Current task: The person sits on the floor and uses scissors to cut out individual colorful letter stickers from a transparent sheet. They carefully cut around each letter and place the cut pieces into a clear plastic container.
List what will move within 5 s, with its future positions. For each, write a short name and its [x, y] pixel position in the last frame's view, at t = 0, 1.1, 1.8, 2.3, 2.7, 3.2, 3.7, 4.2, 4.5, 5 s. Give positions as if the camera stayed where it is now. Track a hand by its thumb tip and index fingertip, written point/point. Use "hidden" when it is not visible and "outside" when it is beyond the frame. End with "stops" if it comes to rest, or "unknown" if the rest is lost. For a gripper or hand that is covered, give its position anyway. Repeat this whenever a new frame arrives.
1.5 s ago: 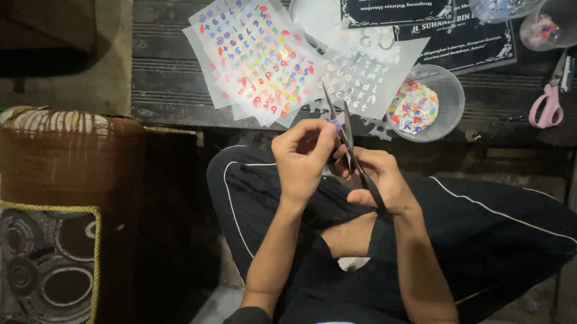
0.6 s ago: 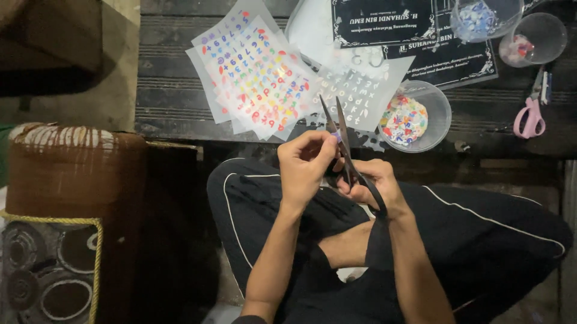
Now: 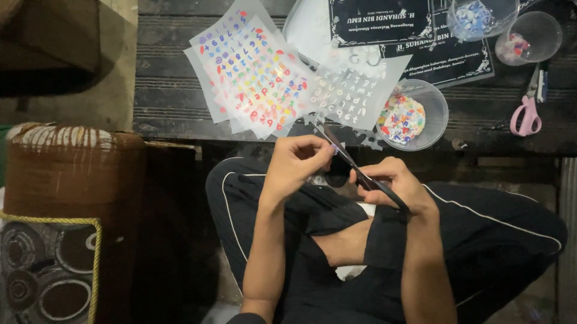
black-handled scissors: [352, 165] [447, 111] [421, 109] [419, 102] [384, 102] [429, 108] [427, 104] [420, 102] [388, 102] [334, 142]
partly cut translucent letter sticker sheet: [353, 91] [353, 91] [358, 86] [359, 87] [325, 89] [351, 123] [347, 141] [329, 101] [285, 94] [279, 95]
left hand: [330, 151]/[332, 156] [391, 113]/[394, 117] [365, 135]/[367, 94] [352, 111]/[351, 108] [286, 116]/[286, 112] [313, 122]/[316, 115] [316, 132]/[318, 116] [350, 121]/[342, 121] [313, 106]/[309, 111] [314, 106]/[306, 110]
right hand: [361, 201]/[367, 203] [454, 115]/[426, 110] [430, 110]/[404, 107] [416, 108]/[398, 105] [359, 122]/[378, 98] [414, 111]/[412, 90] [398, 102]/[410, 101] [386, 101]/[404, 99] [356, 114]/[370, 105] [319, 163]/[325, 148]

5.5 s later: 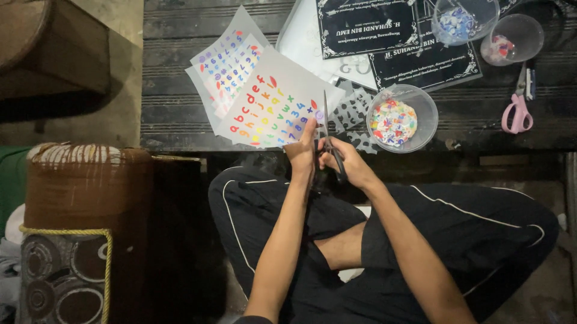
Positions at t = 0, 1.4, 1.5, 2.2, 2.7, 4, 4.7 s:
black-handled scissors: [328, 142] [329, 139] [330, 140] [333, 141] [340, 141] stops
left hand: [309, 114]/[306, 121] [321, 115]/[309, 115] [320, 118]/[308, 115] [318, 116]/[311, 116] [318, 122]/[306, 112] stops
right hand: [318, 155]/[317, 151] [324, 148]/[318, 151] [325, 148]/[318, 152] [334, 149]/[324, 152] [344, 155]/[340, 159] [345, 153]/[340, 156] [346, 157]/[342, 160]

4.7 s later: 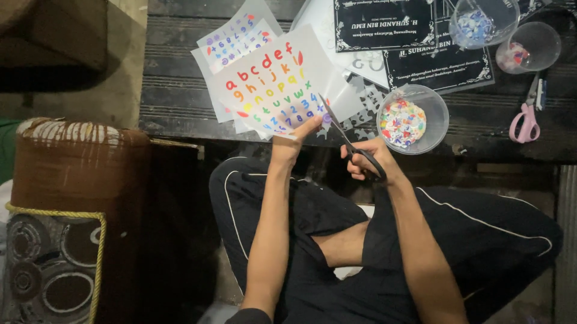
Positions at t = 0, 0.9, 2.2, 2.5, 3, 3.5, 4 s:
black-handled scissors: [347, 142] [344, 141] [347, 143] [349, 146] [355, 151] [354, 153] [351, 147]
partly cut translucent letter sticker sheet: [278, 86] [280, 94] [280, 94] [280, 94] [292, 96] [305, 95] [309, 94]
left hand: [324, 120]/[311, 107] [331, 118]/[318, 107] [329, 122]/[315, 112] [326, 125]/[316, 115] [331, 138]/[321, 123] [331, 139]/[313, 113] [310, 115]/[304, 115]
right hand: [352, 156]/[345, 158] [348, 147]/[335, 152] [350, 156]/[344, 158] [354, 160]/[348, 161] [361, 167]/[363, 172] [359, 169]/[365, 176] [347, 165]/[348, 164]

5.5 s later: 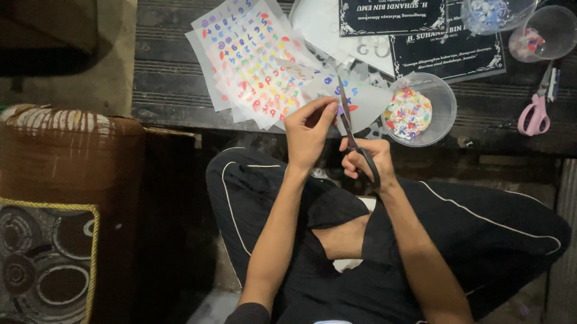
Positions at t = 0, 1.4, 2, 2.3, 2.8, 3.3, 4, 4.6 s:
black-handled scissors: [351, 137] [347, 135] [349, 134] [352, 132] [350, 129] [377, 107] [381, 110] [349, 137]
partly cut translucent letter sticker sheet: [343, 95] [358, 110] [354, 116] [355, 116] [357, 116] [335, 142] stops
left hand: [336, 105]/[336, 99] [327, 102]/[331, 98] [327, 99]/[313, 89] [330, 99]/[316, 90] [330, 97]/[314, 91] [336, 104]/[342, 97] [338, 103]/[341, 102] [335, 106]/[337, 107]
right hand: [349, 152]/[342, 149] [338, 150]/[340, 149] [343, 147]/[343, 147] [346, 146]/[346, 148] [344, 142]/[345, 145] [349, 119]/[359, 108] [351, 131]/[363, 111] [332, 166]/[337, 154]

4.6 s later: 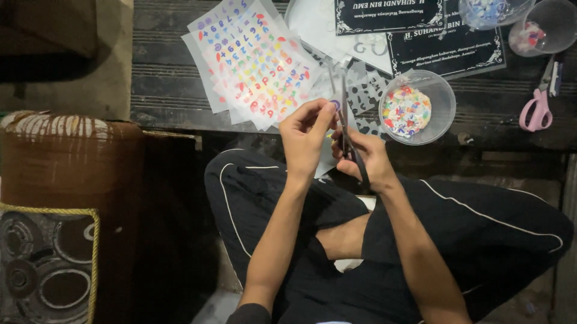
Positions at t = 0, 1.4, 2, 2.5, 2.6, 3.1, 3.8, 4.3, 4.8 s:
left hand: [331, 106]/[333, 106] [337, 104]/[339, 104] [331, 106]/[332, 108] [329, 116]/[328, 113] [328, 116]/[327, 114] [328, 117]/[327, 113] [326, 108]/[326, 98] [322, 109]/[298, 107] [325, 110]/[298, 108]
right hand: [329, 166]/[335, 154] [336, 152]/[343, 165] [345, 155]/[345, 152] [349, 162]/[348, 155] [349, 162]/[347, 153] [350, 162]/[345, 154] [348, 159]/[347, 149] [348, 161]/[346, 153] [350, 156]/[346, 156]

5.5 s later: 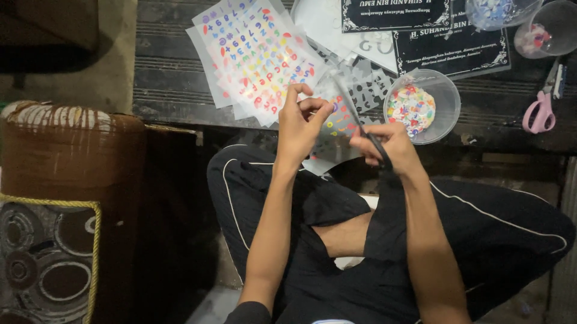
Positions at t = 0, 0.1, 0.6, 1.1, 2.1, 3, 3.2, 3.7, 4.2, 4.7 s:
black-handled scissors: [361, 128] [375, 112] [472, 86] [479, 82] [422, 86] [414, 85] [422, 89] [427, 83] [380, 81] [379, 92]
partly cut translucent letter sticker sheet: [334, 131] [334, 131] [334, 131] [334, 131] [318, 84] [376, 58] [403, 52] [336, 52] [314, 83] [321, 82]
left hand: [330, 106]/[311, 96] [334, 105]/[326, 93] [405, 99]/[405, 94] [358, 88]/[361, 81] [295, 100]/[282, 91] [307, 90]/[315, 93] [303, 94]/[285, 72] [325, 101]/[317, 96] [320, 96]/[311, 91] [327, 100]/[323, 102]
right hand: [353, 141]/[358, 145] [364, 117]/[366, 125] [473, 82]/[452, 88] [481, 80]/[457, 84] [415, 76]/[406, 85] [374, 96]/[395, 85] [392, 90]/[408, 87] [419, 81]/[410, 82] [365, 109]/[381, 75] [337, 114]/[360, 101]

